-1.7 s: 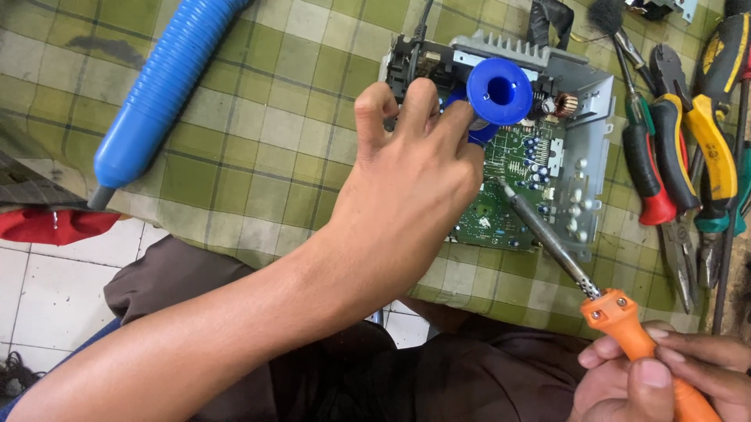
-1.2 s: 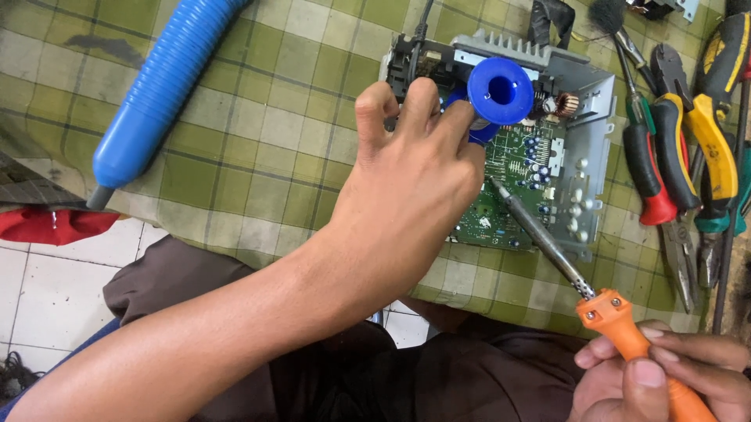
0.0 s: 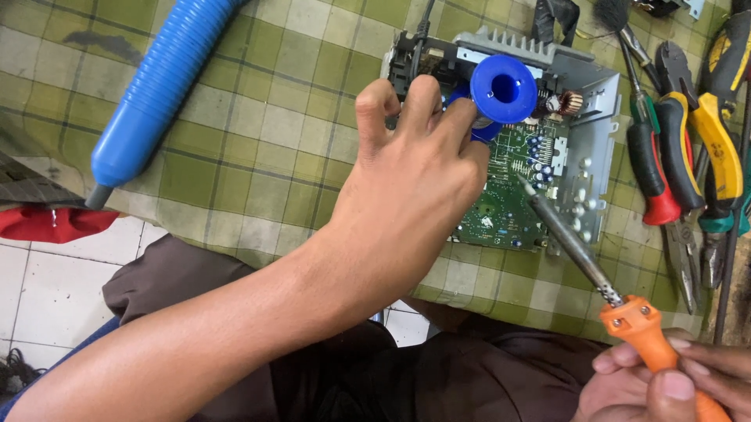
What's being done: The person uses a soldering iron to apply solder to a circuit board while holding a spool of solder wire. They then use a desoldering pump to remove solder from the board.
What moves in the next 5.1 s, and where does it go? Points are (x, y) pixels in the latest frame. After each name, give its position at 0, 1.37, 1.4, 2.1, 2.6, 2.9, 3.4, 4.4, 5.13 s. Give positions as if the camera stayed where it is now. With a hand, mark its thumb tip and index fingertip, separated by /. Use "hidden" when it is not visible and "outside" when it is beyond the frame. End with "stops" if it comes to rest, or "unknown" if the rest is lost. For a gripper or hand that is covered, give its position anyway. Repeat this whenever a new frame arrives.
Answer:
orange soldering iron: (628, 316) (653, 319) (653, 320) (659, 321) (686, 331) (699, 336) outside outside hidden
left hand: (384, 201)/(440, 192) (375, 202)/(440, 189) (375, 203)/(440, 186) (378, 179)/(453, 186) (396, 174)/(454, 173) (407, 163)/(459, 171) (505, 178)/(495, 180) (546, 127)/(514, 100) (459, 134)/(477, 127)
right hand: (682, 383)/(688, 373) (704, 383)/(717, 377) (703, 384)/(716, 378) (712, 385)/(723, 379) (750, 407)/(733, 368) outside/(736, 379) outside outside (571, 131)/(572, 94)

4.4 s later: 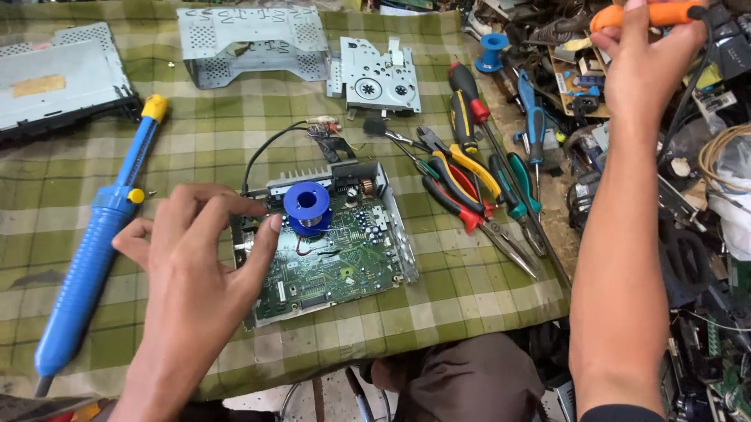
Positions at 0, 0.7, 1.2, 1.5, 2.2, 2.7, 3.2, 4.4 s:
left hand: (277, 227)/(262, 221) (264, 243)/(270, 236) (244, 243)/(251, 243) (257, 240)/(271, 229) (283, 261)/(272, 265) (276, 257)/(274, 257) (280, 254)/(271, 255) (284, 250)/(271, 254)
right hand: (639, 0)/(660, 12) (331, 215)/(324, 196) (313, 263)/(308, 241) (319, 268)/(312, 255) (331, 280)/(324, 269) (346, 257)/(342, 244) (335, 245)/(330, 228) (330, 248)/(328, 238)

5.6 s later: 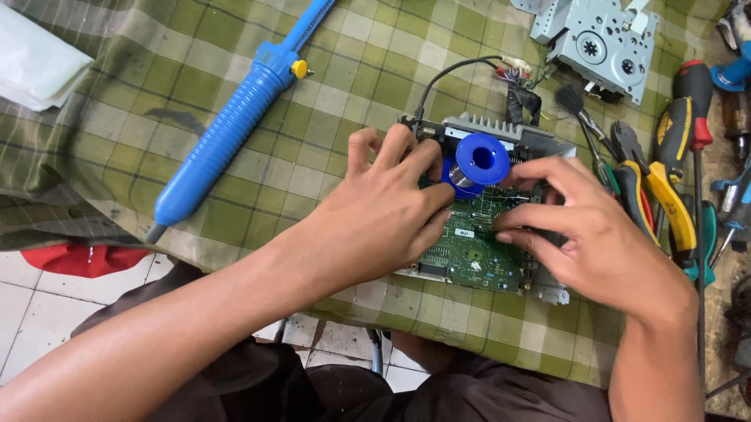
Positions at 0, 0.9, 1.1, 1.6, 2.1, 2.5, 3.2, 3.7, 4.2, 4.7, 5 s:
left hand: (447, 216)/(425, 206) (450, 215)/(427, 207) (450, 214)/(427, 206) (449, 218)/(434, 212) (455, 222)/(433, 201) (453, 222)/(440, 203) (440, 221)/(424, 208) (441, 224)/(440, 206) (385, 359)/(396, 368) outside (328, 351)/(309, 332)
right hand: (506, 243)/(497, 234) (505, 247)/(508, 227) (500, 247)/(507, 228) (512, 245)/(503, 230) (508, 263)/(507, 249) (510, 246)/(520, 242) outside/(606, 419) (534, 394)/(590, 378) (552, 393)/(600, 391) outside (391, 367)/(407, 350)

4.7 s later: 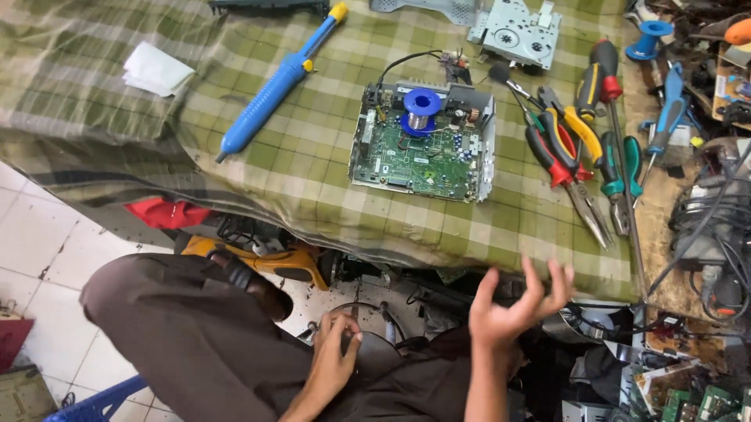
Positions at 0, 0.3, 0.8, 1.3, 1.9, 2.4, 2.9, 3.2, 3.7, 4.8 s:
green circuit board in metal chassis: (422, 145) (422, 145) (422, 145) (422, 145) (422, 145) (422, 145) (422, 145) (422, 145) (430, 121) (435, 117)
left hand: (359, 335)/(356, 334) (342, 312)/(327, 298) (367, 309)/(353, 326) (355, 309)/(359, 309) (343, 287)/(347, 281) (333, 249)/(330, 254) (344, 207)/(322, 208) (358, 118)/(351, 113) (380, 56)/(374, 42) (451, 31)/(429, 20)
right hand: (499, 269)/(525, 260) (391, 310)/(406, 297) (368, 319)/(384, 312) (369, 308)/(373, 313) (380, 292)/(380, 288) (382, 294)/(382, 292) (396, 286)/(381, 263) (468, 113)/(472, 88) (483, 70)/(483, 55) (547, 49)/(553, 45)

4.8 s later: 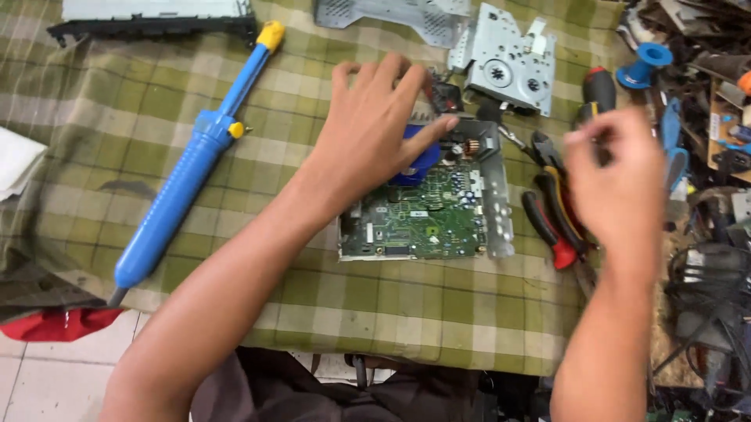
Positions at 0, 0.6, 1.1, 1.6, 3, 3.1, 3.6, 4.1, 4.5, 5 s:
small green-handled screwdriver: hidden (511, 205) (486, 195) (480, 195) (478, 198) (480, 197) (471, 200) (477, 204) (468, 207) (468, 202)
left hand: (455, 120)/(420, 97) (426, 98)/(403, 80) (421, 95)/(401, 80) (421, 96)/(399, 74) (424, 97)/(402, 87) (422, 98)/(402, 88) (422, 98)/(398, 87) (422, 98)/(401, 75) stops
right hand: (574, 136)/(583, 133) (456, 192)/(445, 185) (412, 201)/(413, 205) (402, 200)/(408, 204) (405, 208)/(407, 209) (405, 202)/(409, 208) (392, 209)/(396, 215) (396, 205)/(400, 214) (390, 212)/(392, 214) (386, 201)/(391, 213)

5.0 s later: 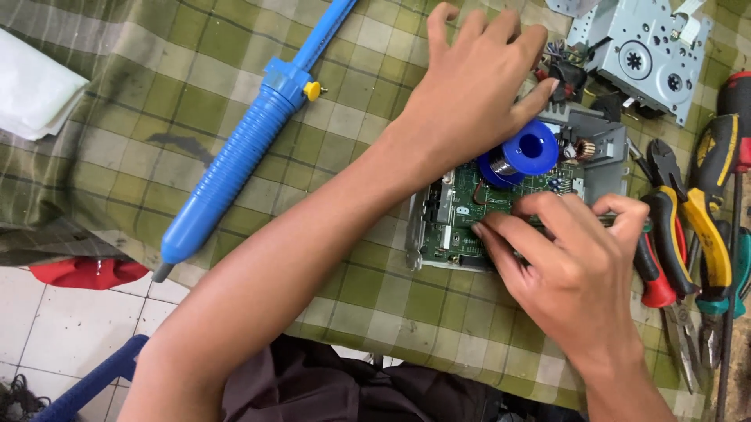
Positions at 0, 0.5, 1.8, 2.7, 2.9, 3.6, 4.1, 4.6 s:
small green-handled screwdriver: (569, 220) (573, 220) (606, 197) (602, 197) (607, 198) (611, 195) (606, 195) (604, 193)
left hand: (553, 80)/(530, 49) (556, 85)/(533, 51) (553, 86)/(531, 68) stops
right hand: (485, 212)/(491, 228) (482, 217)/(490, 224) (498, 194)/(507, 223) (495, 202)/(506, 230) (501, 191)/(510, 227) (495, 193)/(505, 219) (495, 203)/(503, 221) (490, 217)/(495, 224)

